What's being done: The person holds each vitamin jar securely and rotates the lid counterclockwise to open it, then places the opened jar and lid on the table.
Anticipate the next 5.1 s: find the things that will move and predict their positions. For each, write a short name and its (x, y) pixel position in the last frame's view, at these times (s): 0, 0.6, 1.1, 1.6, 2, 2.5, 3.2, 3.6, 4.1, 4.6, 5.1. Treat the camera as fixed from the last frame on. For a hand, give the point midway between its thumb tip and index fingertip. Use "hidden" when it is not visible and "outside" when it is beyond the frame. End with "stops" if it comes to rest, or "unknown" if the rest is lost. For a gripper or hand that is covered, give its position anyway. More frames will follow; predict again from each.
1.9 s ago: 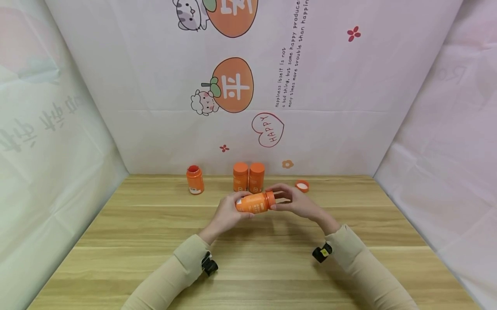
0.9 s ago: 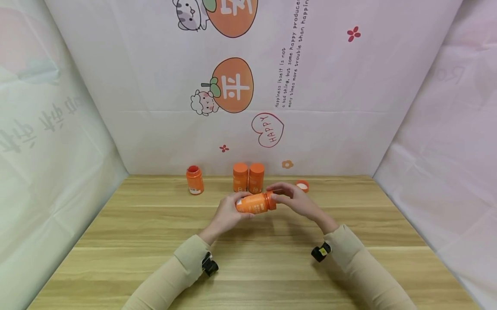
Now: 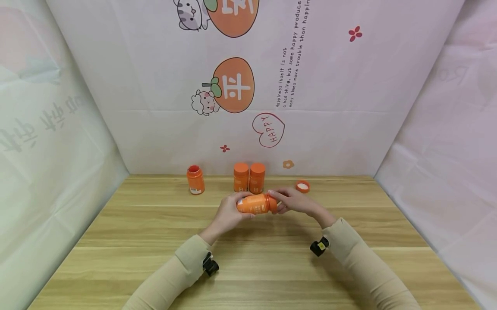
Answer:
orange vitamin jar with foil seal: (254, 204) (254, 204) (253, 203) (254, 202) (253, 202) (254, 202) (253, 200) (253, 199) (250, 198) (247, 195) (241, 194)
orange jar lid: (273, 202) (274, 202) (272, 200) (272, 199) (273, 199) (275, 198) (275, 197) (274, 196) (275, 194) (279, 193) (281, 193)
right hand: (272, 195) (273, 196) (273, 196) (274, 197) (275, 198) (276, 197) (277, 196) (277, 196) (279, 194) (282, 192) (284, 193)

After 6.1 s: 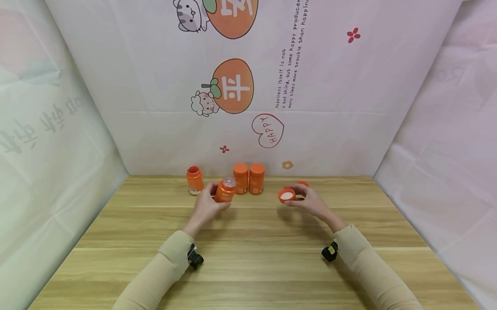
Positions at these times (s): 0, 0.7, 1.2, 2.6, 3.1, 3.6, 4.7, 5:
orange vitamin jar with foil seal: (225, 192) (216, 192) (209, 192) (198, 192) (195, 192) (193, 192) stops
orange jar lid: (287, 195) (293, 197) (296, 197) (305, 197) stops
left hand: (230, 194) (222, 194) (215, 194) (204, 193) (199, 191) (197, 191) stops
right hand: (290, 195) (296, 196) (301, 196) (309, 197) stops

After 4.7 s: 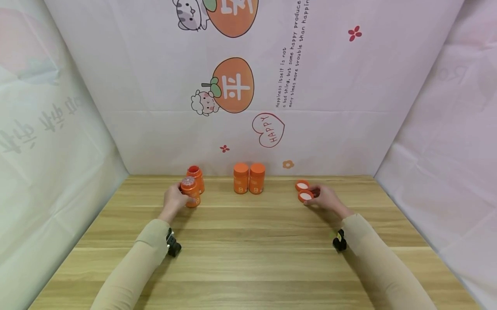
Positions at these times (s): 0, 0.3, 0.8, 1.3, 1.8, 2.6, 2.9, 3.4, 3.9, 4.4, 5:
left hand: (194, 192) (195, 193) (194, 193) (194, 192) (191, 195) (190, 202) (192, 205) (201, 205) (210, 203) (219, 201) (227, 198)
right hand: (311, 196) (311, 196) (311, 195) (311, 196) (317, 195) (315, 202) (311, 206) (303, 207) (295, 207) (292, 205) (286, 203)

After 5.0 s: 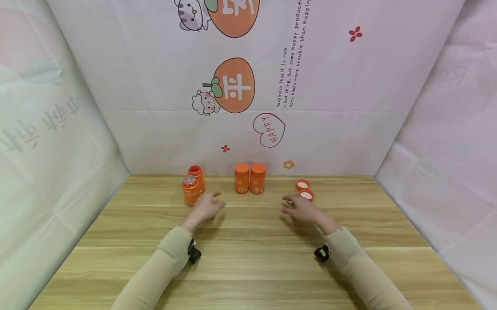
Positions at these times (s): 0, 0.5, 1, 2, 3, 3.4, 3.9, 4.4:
left hand: (228, 197) (231, 193) (234, 189) (241, 181) (247, 180) (246, 180) (246, 181) (243, 184)

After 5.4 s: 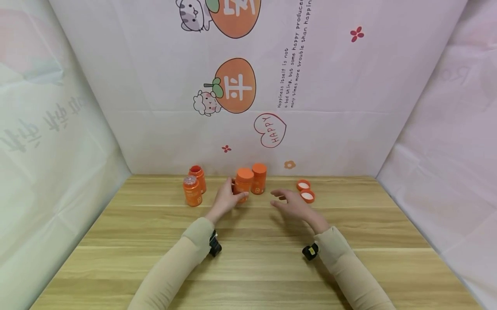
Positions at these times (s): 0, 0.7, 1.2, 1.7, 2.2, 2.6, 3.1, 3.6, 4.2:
orange vitamin jar with lid: (243, 185) (246, 190) (249, 193) (251, 197) (255, 199) (255, 201) stops
left hand: (248, 187) (250, 192) (251, 197) (254, 202) (256, 204) (258, 205) (260, 208) stops
right hand: (276, 198) (275, 193) (274, 190) (273, 189) (270, 188) (267, 189) (265, 193) stops

